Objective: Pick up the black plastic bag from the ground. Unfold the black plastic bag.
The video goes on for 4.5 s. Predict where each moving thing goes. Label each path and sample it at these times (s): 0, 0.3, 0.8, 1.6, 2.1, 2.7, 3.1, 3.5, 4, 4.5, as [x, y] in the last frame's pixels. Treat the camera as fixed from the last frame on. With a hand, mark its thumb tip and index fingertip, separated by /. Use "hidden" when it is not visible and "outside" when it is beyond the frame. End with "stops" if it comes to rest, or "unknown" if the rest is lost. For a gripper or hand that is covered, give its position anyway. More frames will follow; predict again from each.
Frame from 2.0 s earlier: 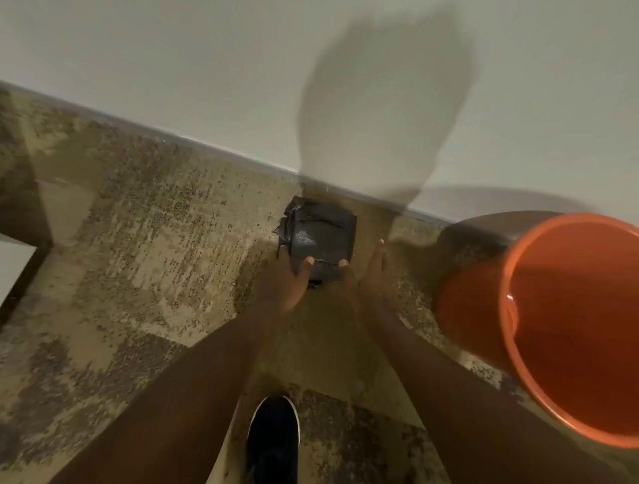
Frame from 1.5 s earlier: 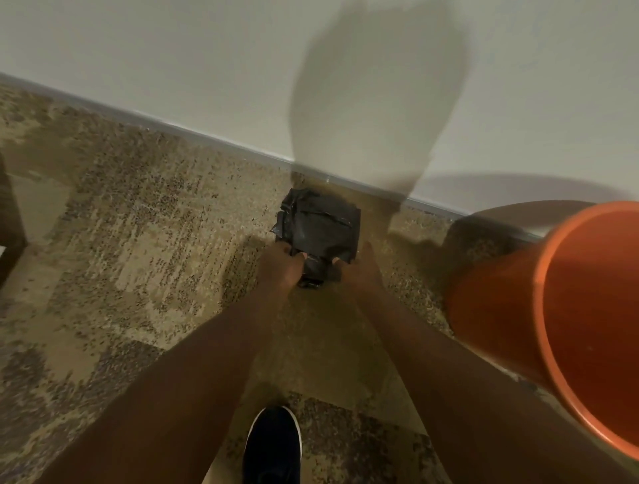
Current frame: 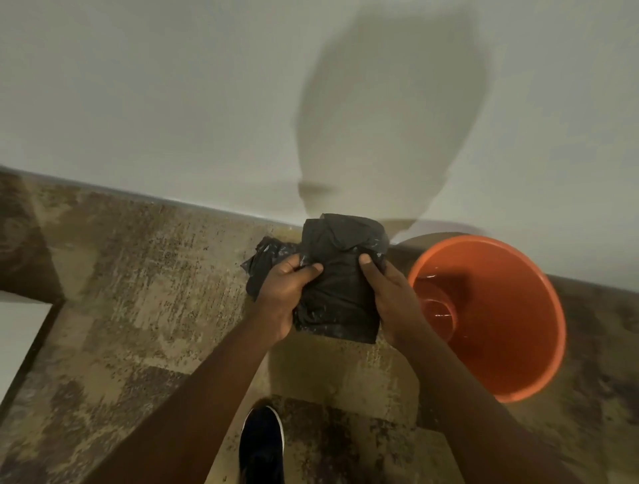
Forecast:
black plastic bag: [340, 277] [364, 273] [577, 294] outside outside outside outside outside outside outside
left hand: [321, 265]/[325, 256] [356, 261]/[357, 243] [562, 253]/[579, 236] [556, 187]/[548, 172] unknown
right hand: [362, 256]/[351, 254] [430, 255]/[434, 244] [628, 256]/[585, 242] outside outside outside outside outside outside outside

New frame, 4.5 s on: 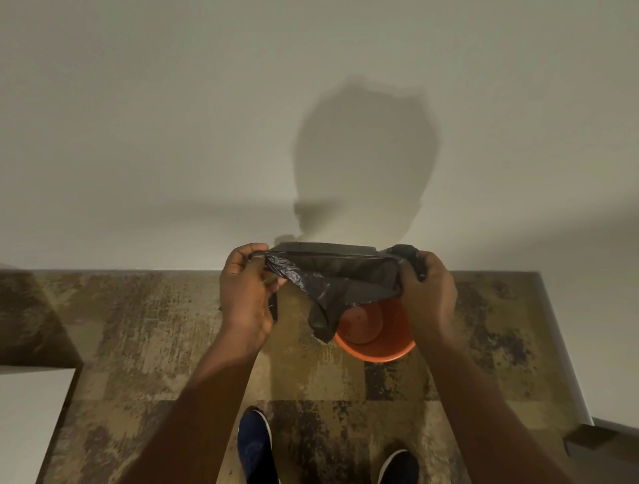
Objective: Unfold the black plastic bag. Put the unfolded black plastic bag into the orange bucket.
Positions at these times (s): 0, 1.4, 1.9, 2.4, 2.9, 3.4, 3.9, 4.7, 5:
black plastic bag: [337, 279] [331, 288] [388, 156] [354, 272] [350, 282] [352, 284] [366, 287] [410, 313] [405, 299]
left hand: [263, 257]/[267, 248] [286, 226]/[297, 229] [300, 164]/[288, 172] [266, 229]/[281, 219] [285, 300]/[285, 292] [267, 242]/[285, 247] [265, 260]/[278, 274] [319, 267]/[333, 279] [318, 260]/[336, 267]
right hand: [406, 260]/[400, 256] [347, 244]/[380, 214] [474, 199]/[467, 200] [434, 240]/[426, 227] [414, 335]/[394, 323] [455, 245]/[439, 245] [494, 250]/[470, 272] [511, 294]/[491, 307] [495, 281]/[476, 289]

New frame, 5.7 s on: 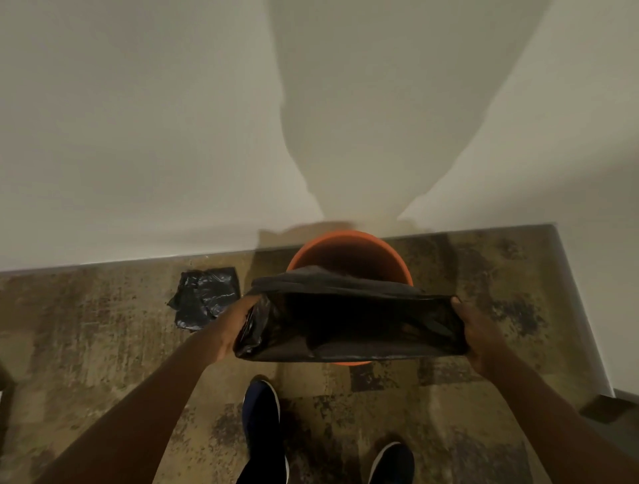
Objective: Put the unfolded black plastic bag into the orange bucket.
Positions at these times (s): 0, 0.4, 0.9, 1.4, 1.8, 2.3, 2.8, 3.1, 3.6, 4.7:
black plastic bag: [351, 317] [349, 288] [345, 268] [345, 279] [348, 306] [355, 309] [352, 301] [340, 289] stops
left hand: [262, 299]/[271, 315] [279, 260]/[273, 272] [273, 245]/[272, 250] [284, 270]/[282, 283] [283, 314]/[289, 313] [296, 285]/[284, 265] [352, 249]/[345, 256] [326, 225]/[331, 228] [319, 235]/[317, 236] [268, 312]/[273, 312]
right hand: [451, 301]/[436, 313] [428, 261]/[423, 266] [430, 227]/[425, 245] [410, 258]/[410, 277] [416, 301]/[417, 298] [424, 294]/[420, 298] [418, 273]/[410, 280] [409, 257]/[406, 265] [403, 257]/[403, 263] [405, 296]/[402, 312]

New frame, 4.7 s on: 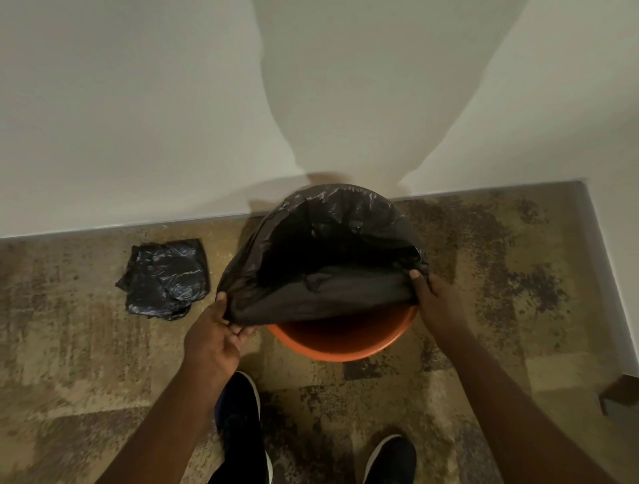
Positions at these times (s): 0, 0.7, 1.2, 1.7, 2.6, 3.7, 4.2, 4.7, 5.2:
black plastic bag: [327, 259] [335, 265] [337, 263] [336, 265] [338, 269] [338, 272] [338, 272] [340, 272] [356, 268]
orange bucket: [336, 274] [336, 274] [336, 274] [336, 274] [336, 274] [336, 274] [338, 273] [340, 273] [356, 269]
left hand: [231, 295]/[238, 295] [277, 322]/[289, 322] [279, 325]/[277, 320] [281, 340]/[286, 336] [348, 364]/[345, 362] [269, 328]/[281, 326] [277, 289]/[267, 287] [270, 299]/[263, 285] [260, 303]/[254, 288]
right hand: [414, 269]/[410, 290] [416, 271]/[401, 288] [413, 277]/[399, 293] [420, 286]/[402, 293] [421, 300]/[400, 302] [424, 290]/[404, 289] [409, 286]/[401, 284] [410, 298]/[412, 297] [448, 311]/[452, 311]

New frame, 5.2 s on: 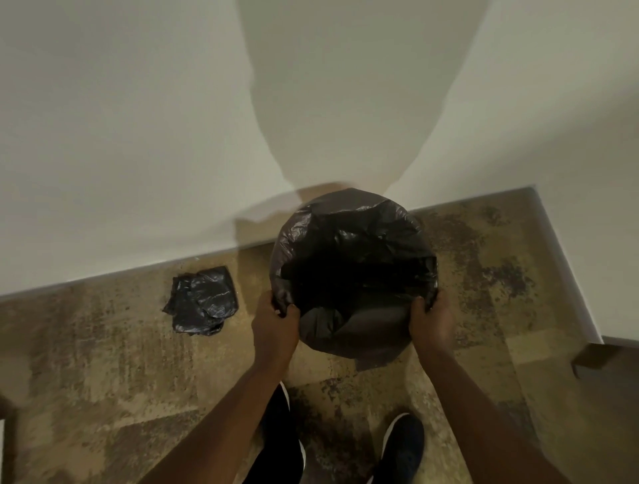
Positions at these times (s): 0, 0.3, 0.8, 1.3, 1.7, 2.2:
black plastic bag: [353, 273] [366, 261] [424, 247] [550, 233] [592, 222] [572, 225]
orange bucket: [353, 273] [366, 261] [424, 247] [551, 233] [592, 222] [572, 225]
left hand: [292, 303]/[286, 293] [297, 293]/[292, 281] [369, 284]/[347, 255] [500, 273]/[467, 238] [550, 251]/[522, 224] [531, 243]/[510, 220]
right hand: [420, 297]/[423, 296] [440, 291]/[443, 290] [512, 282]/[514, 283] [630, 266]/[628, 264] outside [623, 255]/[623, 254]

